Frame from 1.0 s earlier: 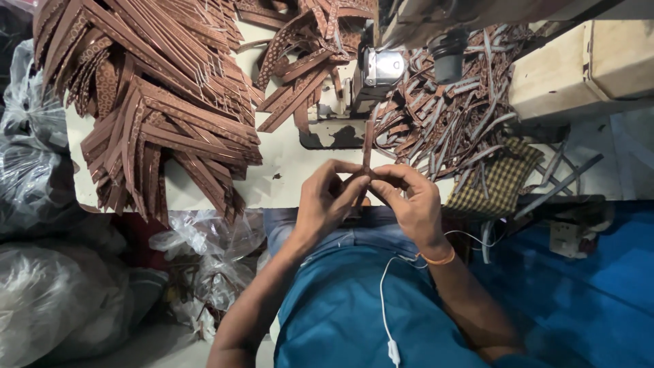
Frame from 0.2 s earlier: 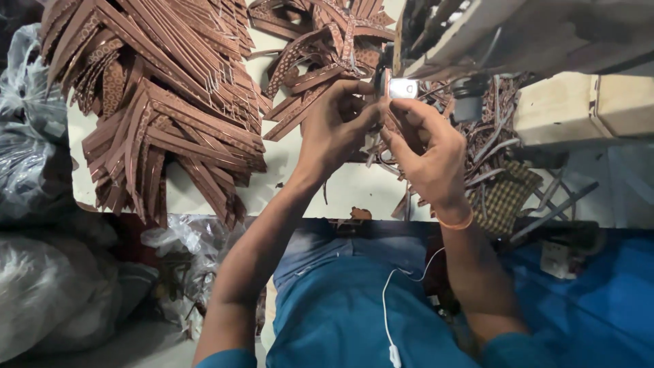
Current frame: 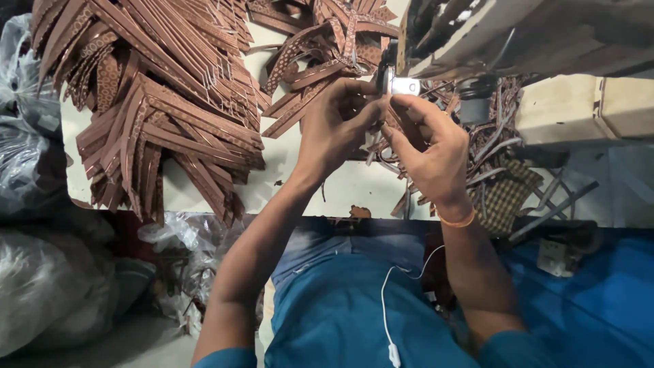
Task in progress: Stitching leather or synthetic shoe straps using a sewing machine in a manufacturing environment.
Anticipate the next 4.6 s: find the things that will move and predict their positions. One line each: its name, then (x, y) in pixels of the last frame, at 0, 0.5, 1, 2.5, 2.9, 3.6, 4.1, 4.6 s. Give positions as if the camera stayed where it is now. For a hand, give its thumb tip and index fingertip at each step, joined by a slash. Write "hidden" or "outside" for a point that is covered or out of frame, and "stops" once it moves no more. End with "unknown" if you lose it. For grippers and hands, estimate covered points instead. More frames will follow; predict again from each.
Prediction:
brown leather shoe strap: (390, 112) (388, 109) (388, 109) (378, 135) (383, 105) (383, 98) (390, 95) (388, 83)
left hand: (382, 104)/(374, 93) (384, 101)/(375, 95) (381, 100)/(371, 99) (378, 108)/(366, 95) (382, 100)/(369, 71) (384, 103)/(379, 77) (359, 124)/(367, 98) (358, 83)/(361, 74)
right hand: (389, 128)/(396, 97) (388, 127)/(397, 94) (386, 126)/(397, 92) (387, 137)/(384, 129) (408, 123)/(397, 103) (407, 124)/(397, 97) (398, 138)/(399, 123) (398, 128)/(387, 108)

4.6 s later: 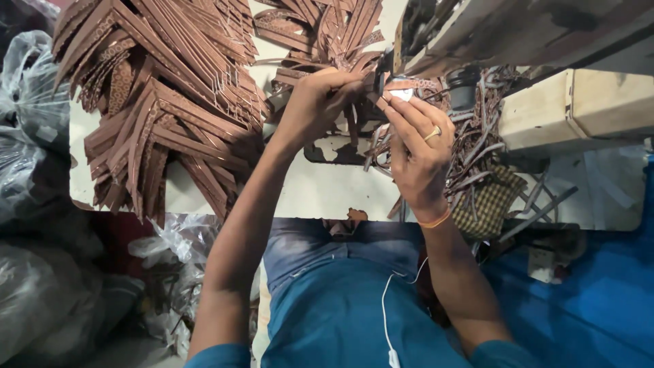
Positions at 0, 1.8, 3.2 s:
brown leather shoe strap: (386, 88) (340, 21) (375, 167)
loose bunch of brown straps: (327, 51) (333, 40) (321, 79)
left hand: (359, 88)/(361, 81) (344, 36)/(330, 7) (373, 162)/(366, 160)

